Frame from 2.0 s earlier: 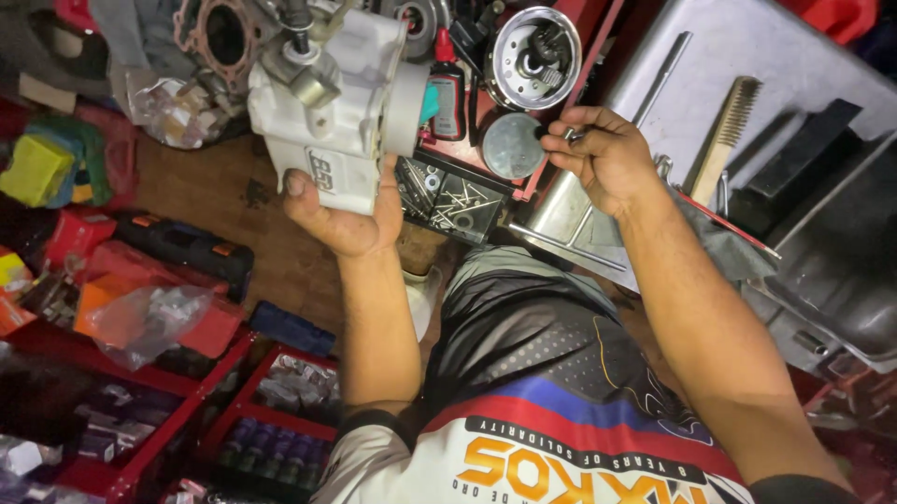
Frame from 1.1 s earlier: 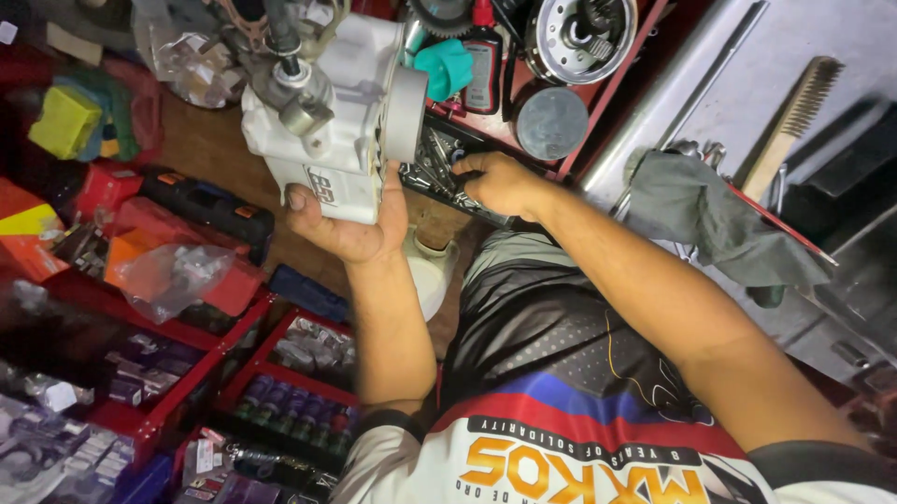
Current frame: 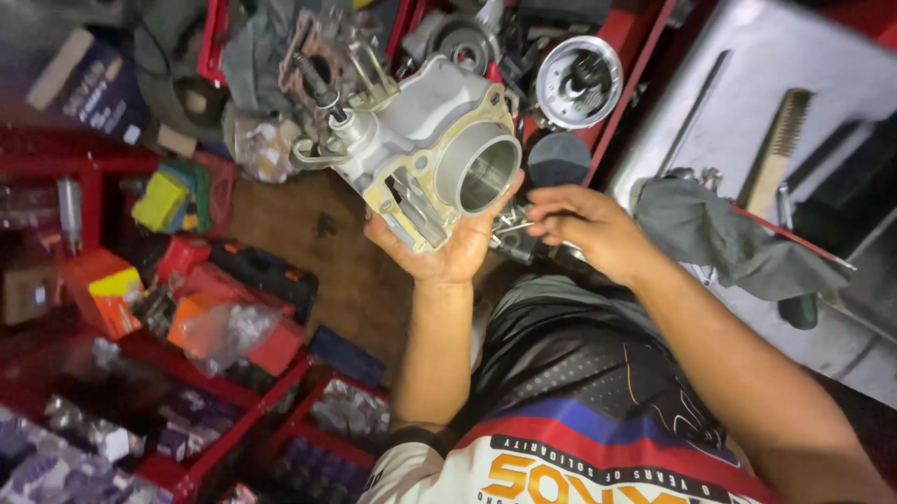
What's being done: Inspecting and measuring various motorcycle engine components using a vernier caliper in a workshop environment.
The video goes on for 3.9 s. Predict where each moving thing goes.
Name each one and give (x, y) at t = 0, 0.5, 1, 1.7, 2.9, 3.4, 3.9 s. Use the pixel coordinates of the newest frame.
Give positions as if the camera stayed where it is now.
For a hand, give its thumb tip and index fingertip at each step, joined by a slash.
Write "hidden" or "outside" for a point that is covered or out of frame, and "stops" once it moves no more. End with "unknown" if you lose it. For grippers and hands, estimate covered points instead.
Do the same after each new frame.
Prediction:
silver engine cylinder block: (425, 151) (598, 135) (685, 275) (498, 360) hidden hidden hidden
left hand: (364, 201)/(420, 130) (494, 225)/(591, 104) (625, 418)/(699, 197) (483, 480)/(497, 294) unknown
right hand: (550, 226)/(534, 197) (778, 309)/(783, 283) (853, 413)/(862, 390) (778, 253)/(773, 243) outside/(595, 499) (534, 498)/(528, 495) outside

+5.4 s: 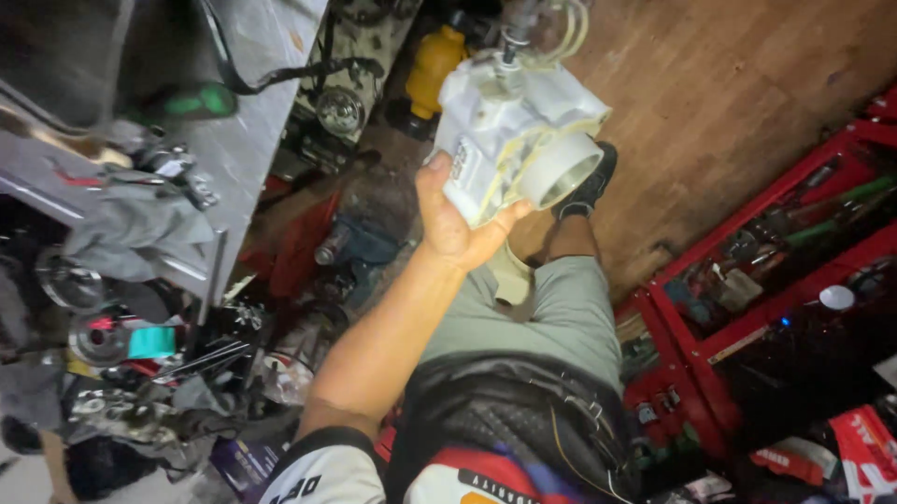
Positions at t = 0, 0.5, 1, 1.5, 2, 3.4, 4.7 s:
silver engine cylinder block: (516, 137) (463, 131) (462, 151) (449, 183) (443, 173) (423, 172) (449, 170)
steel vernier caliper: hidden (569, 116) (530, 133) (532, 170) (532, 158) (513, 156) (504, 209)
left hand: (439, 152)/(494, 132) (439, 142)/(456, 136) (441, 158)/(458, 146) (431, 197)/(432, 169) (429, 183)/(436, 174) (390, 194)/(409, 164) (410, 183)/(435, 166)

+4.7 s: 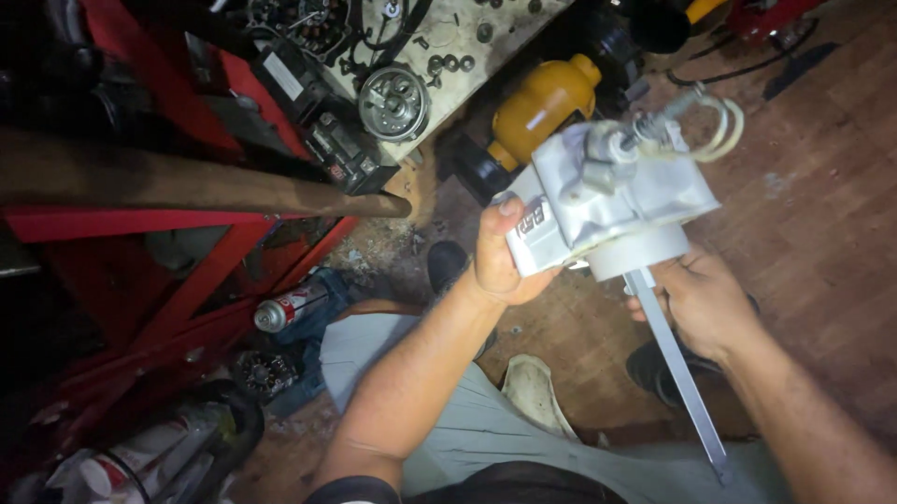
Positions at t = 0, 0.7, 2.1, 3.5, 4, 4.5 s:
silver engine cylinder block: (614, 199) (600, 184) (540, 175) (666, 233) (634, 235) (639, 235)
steel vernier caliper: (659, 325) (635, 345) (815, 173) hidden outside outside
left hand: (515, 202)/(579, 186) (508, 181)/(577, 166) (493, 202)/(493, 150) (625, 225)/(662, 235) (589, 245)/(620, 240) (594, 245)/(625, 249)
right hand: (644, 256)/(640, 277) (642, 250)/(645, 276) (782, 198)/(818, 172) unknown

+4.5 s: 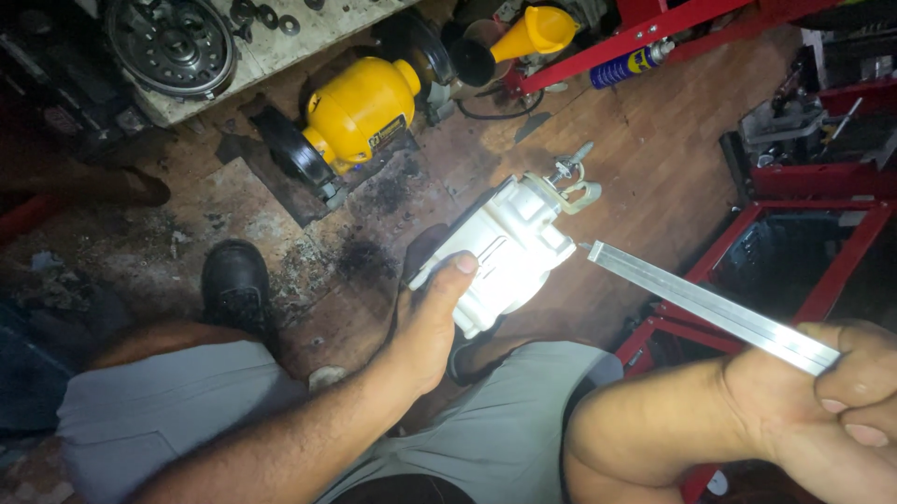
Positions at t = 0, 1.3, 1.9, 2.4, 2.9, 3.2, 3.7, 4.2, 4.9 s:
silver engine cylinder block: (502, 253) (495, 242) (490, 211) stops
steel vernier caliper: (757, 329) (691, 282) (664, 217) (660, 214) stops
left hand: (468, 263)/(482, 266) (462, 251)/(449, 216) (452, 236)/(426, 181) (454, 229)/(436, 185) (450, 226)/(468, 216) (449, 226)/(472, 228) (449, 226)/(468, 230) (447, 226)/(462, 236) (450, 227)/(466, 229)
right hand: outside/(859, 460) (858, 348)/(843, 270) (631, 236)/(671, 211) (624, 231)/(665, 215) (616, 228)/(659, 217) (616, 228)/(660, 215) (617, 227)/(657, 214) (615, 229)/(659, 218) (617, 231)/(651, 213)

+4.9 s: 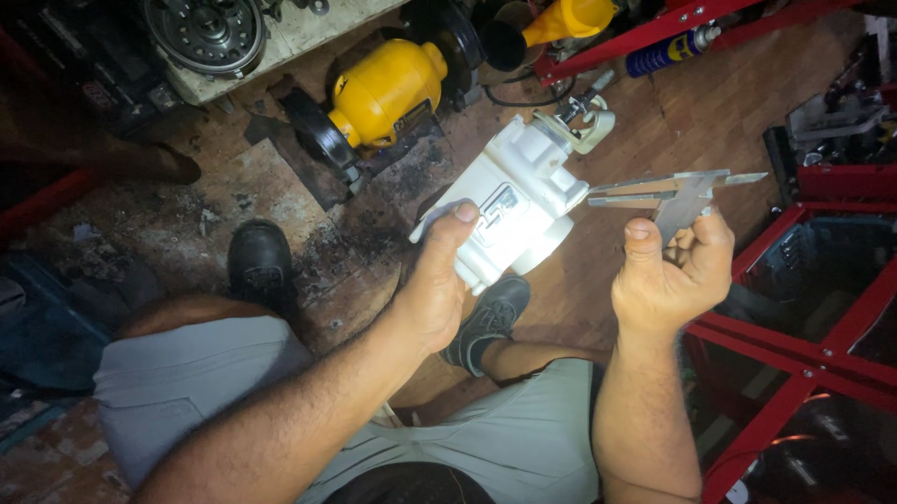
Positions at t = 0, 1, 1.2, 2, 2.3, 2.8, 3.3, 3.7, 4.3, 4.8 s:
silver engine cylinder block: (506, 203) (501, 199) (502, 203) (497, 202) (491, 201) (472, 211) stops
steel vernier caliper: (684, 206) (679, 202) (681, 202) (674, 192) (665, 192) (643, 192) stops
left hand: (467, 213)/(484, 215) (463, 208)/(486, 213) (466, 210)/(483, 211) (466, 217)/(438, 179) (460, 217)/(429, 184) (451, 222)/(442, 191) (442, 224)/(437, 195) (444, 225)/(435, 195) (446, 221)/(448, 198) (437, 220)/(443, 219)
right hand: (642, 224)/(680, 207) (640, 216)/(673, 222) (642, 222)/(675, 230) (636, 219)/(693, 181) (628, 216)/(687, 178) (612, 215)/(667, 180) (610, 215)/(664, 180) (612, 216)/(665, 180) (613, 219)/(666, 181) (614, 219)/(672, 183)

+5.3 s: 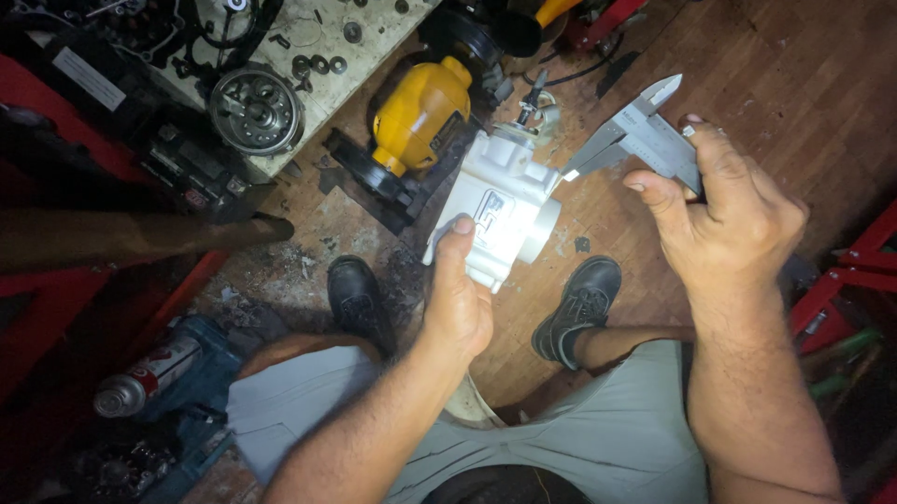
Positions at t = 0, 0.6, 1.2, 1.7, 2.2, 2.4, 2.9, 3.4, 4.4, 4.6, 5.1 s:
silver engine cylinder block: (495, 209) (496, 209) (499, 209) (500, 209) (496, 214) (498, 214) (498, 213) (499, 213) (520, 219) (523, 216) (505, 203)
steel vernier caliper: (664, 147) (660, 147) (655, 143) (653, 141) (654, 144) (654, 145) (654, 143) (660, 141) (661, 251) (668, 266) (675, 297)
left hand: (466, 227)/(476, 207) (466, 224)/(473, 211) (467, 224)/(474, 214) (470, 228)/(475, 214) (469, 229)/(476, 214) (467, 229)/(475, 210) (468, 228)/(477, 210) (471, 228)/(481, 212) (490, 226)/(499, 205) (494, 221)/(511, 201) (472, 218)/(478, 195)
right hand: (635, 183)/(697, 130) (629, 187)/(695, 124) (626, 187)/(693, 125) (622, 181)/(685, 108) (624, 179)/(686, 114) (623, 180)/(687, 113) (624, 180)/(687, 114) (638, 166)/(692, 119) (603, 226)/(615, 199) (592, 223)/(603, 205) (592, 229)/(609, 209)

